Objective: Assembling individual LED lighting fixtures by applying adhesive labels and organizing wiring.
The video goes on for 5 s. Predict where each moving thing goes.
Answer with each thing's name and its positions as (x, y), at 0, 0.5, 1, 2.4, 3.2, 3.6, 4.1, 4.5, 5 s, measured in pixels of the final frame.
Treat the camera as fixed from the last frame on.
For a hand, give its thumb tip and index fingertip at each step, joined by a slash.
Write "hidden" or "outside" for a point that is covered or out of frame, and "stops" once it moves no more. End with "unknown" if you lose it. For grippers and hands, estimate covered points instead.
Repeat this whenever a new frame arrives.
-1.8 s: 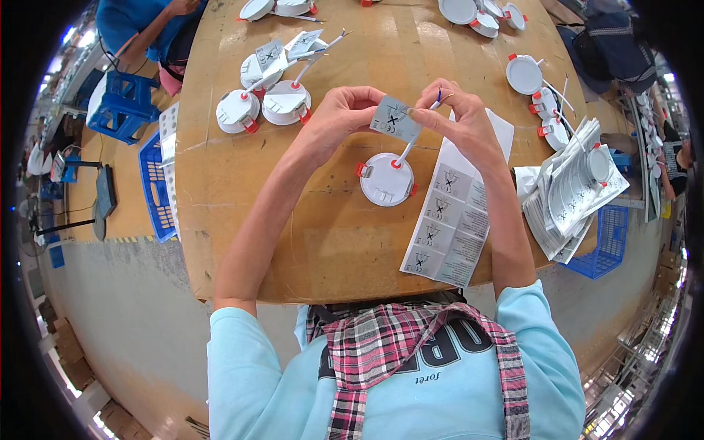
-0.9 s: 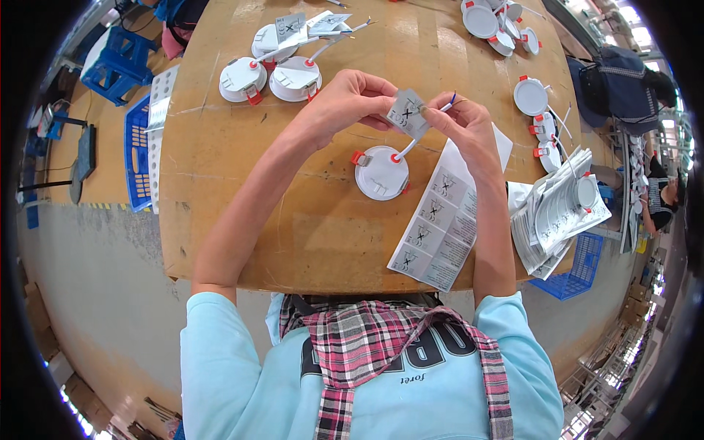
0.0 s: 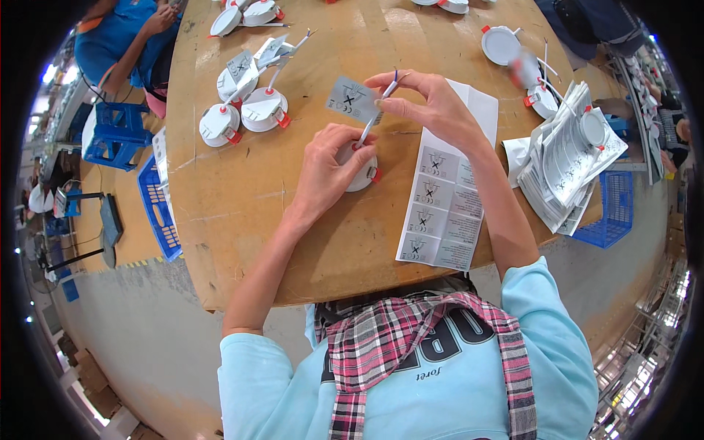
round white LED downlight with cable: (359, 167) (363, 166) (362, 177) (360, 182) stops
silver printed adhesive label: (354, 100) (374, 107) (370, 118) (374, 117) (374, 118) (374, 118) (375, 118) (375, 121) (376, 115)
left hand: (370, 148)/(368, 139) (350, 122)/(327, 104) (380, 83)/(367, 83) (367, 102)/(360, 105) (365, 101)/(358, 106) (368, 102)/(362, 106) (368, 102)/(362, 106) (372, 105)/(366, 108) (361, 105)/(341, 87)
right hand: (383, 103)/(379, 93) (387, 107)/(392, 104) (379, 113)/(382, 106) (391, 112)/(388, 91) (390, 114)/(386, 96) (390, 114)/(385, 99) (392, 122)/(397, 91) (380, 121)/(381, 121) (382, 128)/(384, 116)

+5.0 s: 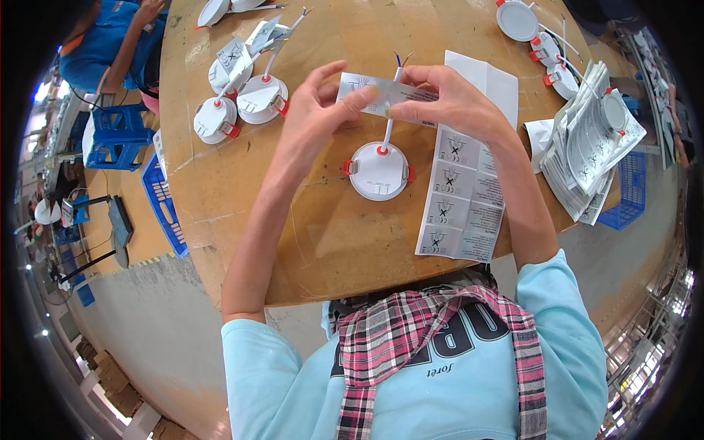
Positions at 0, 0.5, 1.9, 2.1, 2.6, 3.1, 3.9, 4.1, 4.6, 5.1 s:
round white LED downlight with cable: (378, 172) (378, 165) (378, 159) (379, 157) (373, 156) (365, 154) (374, 159) (375, 161) (374, 159) (376, 150)
silver printed adhesive label: (386, 97) (397, 98) (383, 87) (386, 87) (390, 87) (371, 84) (385, 86) (386, 88) (384, 86) (381, 78)
left hand: (369, 87)/(344, 67) (358, 96)/(358, 84) (372, 91)/(380, 84) (370, 91)/(377, 86) (370, 89)/(378, 91) (326, 79)/(334, 68) (381, 117)/(383, 115) (381, 117)/(383, 115) (380, 115)/(380, 111) (361, 40)/(355, 32)
right hand: (395, 112)/(395, 98) (402, 83)/(401, 96) (402, 82)/(407, 80) (404, 80)/(411, 82) (408, 82)/(415, 81) (408, 86)/(403, 77) (406, 74)/(401, 76) (404, 75)/(397, 75) (403, 79)/(398, 82) (402, 80)/(404, 77)

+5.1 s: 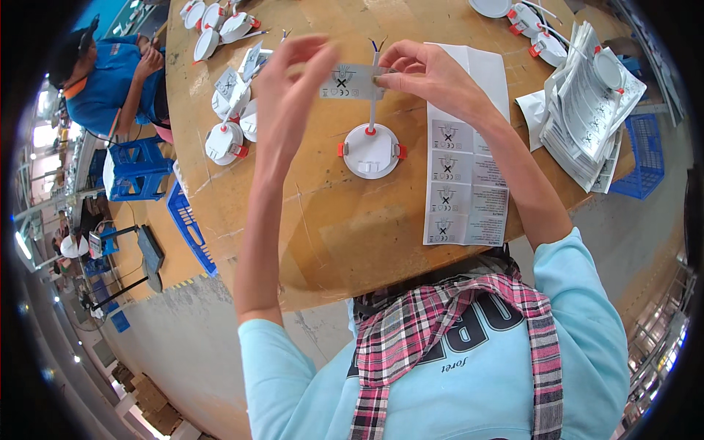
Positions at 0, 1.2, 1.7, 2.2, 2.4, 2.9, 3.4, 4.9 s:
round white LED downlight with cable: (371, 151) (368, 153) (370, 152) (370, 153) (370, 153) (370, 154) (371, 151) (389, 132)
silver printed adhesive label: (363, 82) (366, 99) (359, 84) (368, 86) (367, 87) (366, 88) (361, 83) (383, 71)
left hand: (330, 52)/(328, 45) (358, 96)/(351, 100) (338, 79)/(342, 83) (351, 72)/(350, 85) (350, 75)/(348, 87) (349, 74)/(350, 85) (344, 74)/(348, 82) (353, 83)/(326, 54)
right hand: (382, 80)/(385, 77) (383, 105)/(376, 91) (385, 69)/(385, 46) (385, 80)/(395, 88) (384, 81)/(395, 90) (383, 82)/(396, 92) (386, 71)/(391, 89) (397, 82)/(394, 75)

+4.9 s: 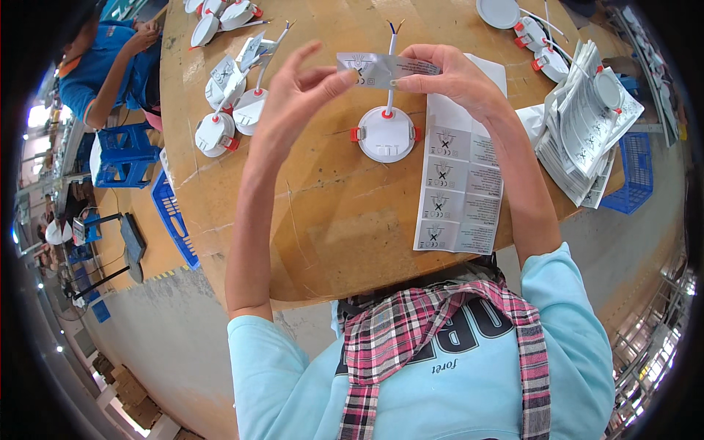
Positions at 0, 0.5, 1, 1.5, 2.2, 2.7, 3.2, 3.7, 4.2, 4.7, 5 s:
round white LED downlight with cable: (386, 134) (385, 150) (389, 157) (386, 160) (387, 159) (387, 160) (387, 160) (388, 155) (389, 156) (385, 155) (381, 154)
silver printed adhesive label: (386, 71) (382, 86) (370, 98) (362, 126) (381, 94) (384, 93) (383, 93) (385, 89) (391, 91) (384, 87) (385, 85)
left hand: (355, 81)/(328, 49) (334, 90)/(334, 85) (371, 67)/(367, 71) (369, 62)/(368, 69) (372, 81)/(363, 89) (375, 80)/(364, 88) (374, 80)/(367, 86) (376, 77)/(367, 82) (351, 65)/(347, 66) (396, 102)/(378, 88) (393, 102)/(373, 86)
right hand: (399, 85)/(396, 76) (397, 85)/(391, 79) (390, 90)/(381, 78) (393, 112)/(392, 106) (396, 90)/(394, 86) (399, 90)/(393, 82) (398, 89)/(392, 84) (403, 70)/(402, 66) (391, 79)/(398, 87) (391, 76)/(399, 88) (393, 72)/(397, 90)

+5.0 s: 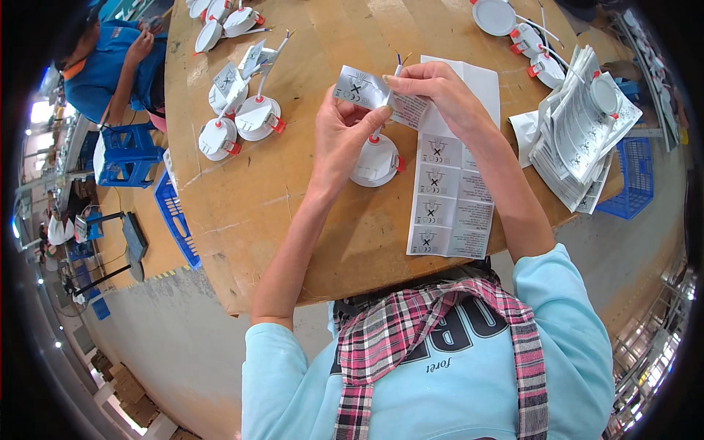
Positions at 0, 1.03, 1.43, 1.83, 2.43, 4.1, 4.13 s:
round white LED downlight with cable: (376, 161) (374, 165) (377, 159) (376, 157) (375, 153) (353, 158) (352, 157)
silver printed adhesive label: (381, 93) (364, 118) (365, 106) (367, 102) (370, 96) (356, 97) (355, 95)
left hand: (388, 110)/(370, 94) (391, 102)/(415, 96) (368, 95)/(373, 92) (363, 97)/(370, 88) (361, 92)/(367, 88) (354, 94)/(360, 86) (354, 94)/(360, 86)
right hand: (388, 81)/(392, 98) (393, 113)/(393, 105) (387, 103)/(396, 94) (385, 97)/(391, 93) (381, 89)/(391, 88) (389, 83)/(384, 85) (389, 87)/(383, 84)

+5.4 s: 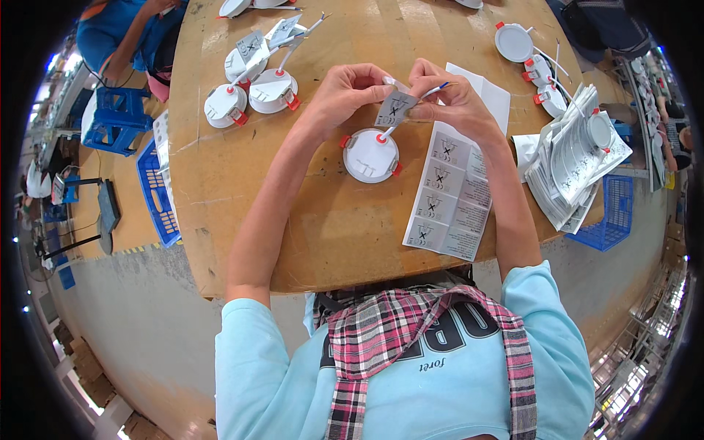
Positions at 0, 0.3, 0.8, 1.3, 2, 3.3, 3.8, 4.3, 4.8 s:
round white LED downlight with cable: (371, 155) (373, 150) (366, 133) (366, 143) (368, 154) (374, 166) (365, 154) stops
silver printed adhesive label: (396, 106) (391, 90) (386, 82) (381, 78) (430, 117) (328, 92) (353, 116) (360, 95) (358, 91)
left hand: (391, 88)/(391, 91) (384, 86)/(386, 83) (344, 69)/(368, 57) (376, 125)/(372, 117) (367, 126)/(357, 119) (290, 89)/(296, 75) (326, 114)/(325, 106) (333, 90)/(333, 92) (333, 85)/(335, 91)
right hand: (410, 114)/(410, 109) (409, 97)/(408, 95) (404, 94)/(403, 87) (404, 100)/(402, 82) (439, 123)/(426, 106) (384, 167)/(395, 142) (420, 107)/(419, 75) (377, 85)/(377, 85) (373, 80)/(370, 79)

